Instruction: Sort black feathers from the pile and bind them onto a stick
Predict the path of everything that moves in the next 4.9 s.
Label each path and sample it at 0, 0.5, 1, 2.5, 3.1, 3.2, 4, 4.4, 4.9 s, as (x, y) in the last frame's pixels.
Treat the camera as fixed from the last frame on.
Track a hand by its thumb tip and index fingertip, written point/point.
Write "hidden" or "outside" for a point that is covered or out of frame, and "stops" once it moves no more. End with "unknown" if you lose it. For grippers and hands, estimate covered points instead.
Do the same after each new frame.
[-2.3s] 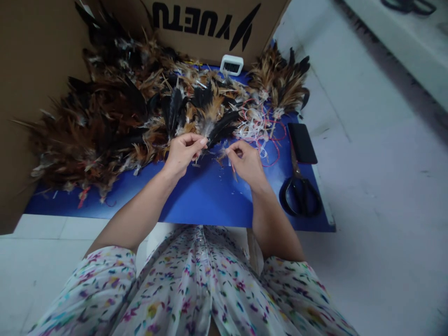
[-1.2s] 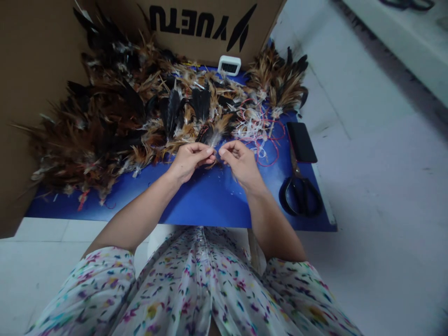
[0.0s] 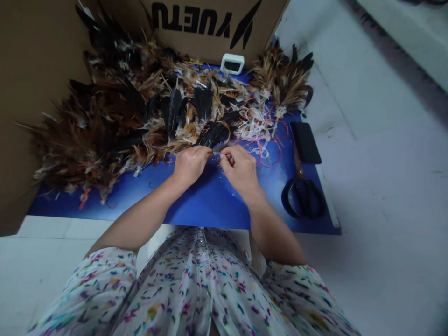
small tuft of light brown feathers: hidden hidden hidden (214, 131) (208, 133) (207, 133) (225, 130) stops
left hand: (209, 154)/(211, 155) (208, 156)/(210, 161) (210, 152)/(212, 156) (209, 141)/(205, 145) (208, 143)/(203, 146) (207, 142)/(202, 145) (215, 148)/(205, 149) stops
right hand: (224, 156)/(220, 159) (223, 158)/(218, 161) (241, 143)/(237, 142) (240, 157)/(238, 159) (236, 142)/(234, 134) (228, 142)/(226, 131) (219, 141)/(219, 142) stops

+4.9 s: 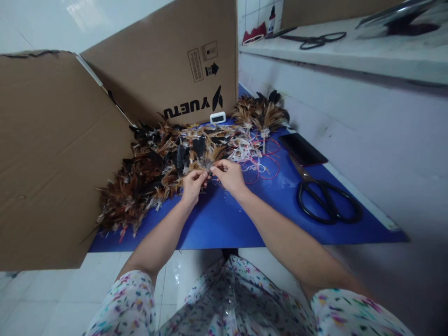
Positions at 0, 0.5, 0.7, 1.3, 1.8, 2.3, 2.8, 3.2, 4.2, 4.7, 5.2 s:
small tuft of light brown feathers: (213, 158) (214, 158) (214, 160) (192, 153) (180, 152) (180, 152) (180, 152) (177, 152) (179, 156) (172, 152) (171, 154)
bunch of long black feathers: hidden hidden hidden (213, 163) (213, 161) (221, 158) stops
left hand: (209, 171)/(206, 176) (209, 173)/(209, 176) (208, 173)/(209, 176) (196, 165)/(195, 171) (186, 162)/(185, 166) (186, 163)/(186, 167) (186, 163)/(186, 168) (183, 162)/(183, 167) (183, 163)/(184, 168) (179, 163)/(178, 167) (178, 162)/(179, 166)
right hand: (212, 167)/(212, 169) (210, 170)/(212, 173) (209, 171)/(211, 173) (218, 166)/(217, 166) (211, 181)/(204, 178) (224, 178)/(220, 178) (224, 177)/(223, 174) (223, 176)/(221, 170) (205, 180)/(206, 180) (212, 171)/(210, 172) (202, 186)/(200, 181)

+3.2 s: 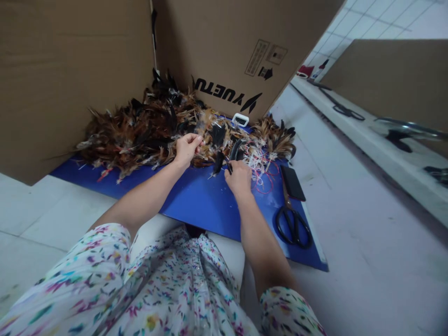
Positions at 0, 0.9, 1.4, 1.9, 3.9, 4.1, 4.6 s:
small tuft of light brown feathers: (204, 123) (202, 128) (199, 121) (197, 122) hidden hidden (191, 123)
ragged clump of tan and white feathers: hidden hidden hidden hidden (176, 147) (181, 146) (189, 168)
left hand: (204, 137)/(201, 141) (201, 138)/(200, 142) (198, 135)/(196, 138) (198, 134)/(197, 138) (203, 141)/(202, 150) (202, 139)/(200, 149) (194, 136)/(193, 139)
right hand: (228, 169)/(228, 164) (210, 164)/(208, 165) (222, 160)/(220, 160) (205, 168)/(204, 163) (179, 130)/(178, 128) (187, 129)/(184, 124) (184, 158)/(189, 144)

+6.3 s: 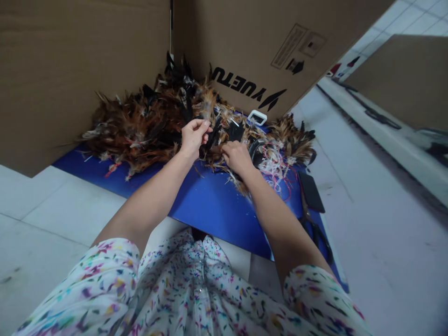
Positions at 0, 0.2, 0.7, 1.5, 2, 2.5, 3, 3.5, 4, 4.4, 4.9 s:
small tuft of light brown feathers: (208, 103) (207, 101) (202, 100) (202, 101) (205, 103) (203, 101) (200, 93) (195, 58) (215, 91) (218, 100) (222, 108)
ragged clump of tan and white feathers: (238, 181) (238, 181) (236, 177) (240, 164) (239, 179) (253, 179) (240, 161) hidden hidden hidden hidden
left hand: (208, 122)/(208, 125) (207, 123)/(207, 125) (203, 120)/(204, 123) (204, 120)/(203, 123) (208, 120)/(205, 125) (208, 120)/(205, 124) (205, 110)/(203, 116) (195, 96)/(195, 103) (212, 112)/(208, 120) (216, 121)/(211, 126) (218, 126)/(214, 130)
right hand: (224, 152)/(222, 153) (231, 149)/(226, 149) (219, 160)/(217, 158) (236, 165)/(243, 164) (237, 187)/(245, 188) (247, 177)/(250, 178) (233, 162)/(236, 160) (186, 129)/(187, 125) (210, 160)/(207, 157) (220, 156)/(226, 154) (232, 157)/(230, 155)

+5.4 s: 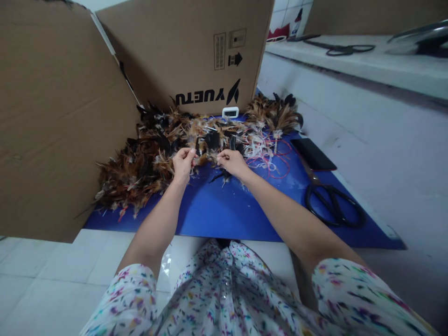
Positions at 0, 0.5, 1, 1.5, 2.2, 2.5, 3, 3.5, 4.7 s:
small tuft of light brown feathers: (193, 135) (208, 142) (217, 148) (218, 150) (218, 151) (218, 152) (217, 151) (216, 151) (208, 133)
left hand: (196, 148)/(194, 153) (212, 156)/(207, 161) (219, 160)/(213, 163) (218, 161)/(215, 164) (219, 162)/(215, 164) (220, 163)/(216, 165) (220, 162)/(215, 166) (223, 163)/(216, 167) (209, 146)/(205, 151)
right hand: (217, 159)/(216, 161) (220, 156)/(223, 156) (221, 155)/(226, 151) (223, 155)/(225, 150) (225, 153)/(225, 150) (225, 153)/(224, 151) (223, 156)/(222, 153) (221, 159)/(221, 155) (226, 169)/(228, 169)

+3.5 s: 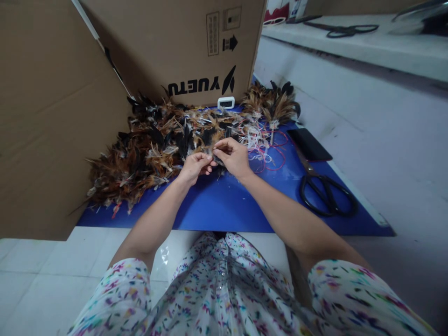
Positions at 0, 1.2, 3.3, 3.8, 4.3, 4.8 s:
small tuft of light brown feathers: (210, 144) (200, 124) hidden (186, 139) (181, 138) (187, 138)
left hand: (217, 156)/(211, 160) (202, 138)/(198, 144) unknown
right hand: (215, 151)/(215, 148) (221, 162)/(223, 162) unknown

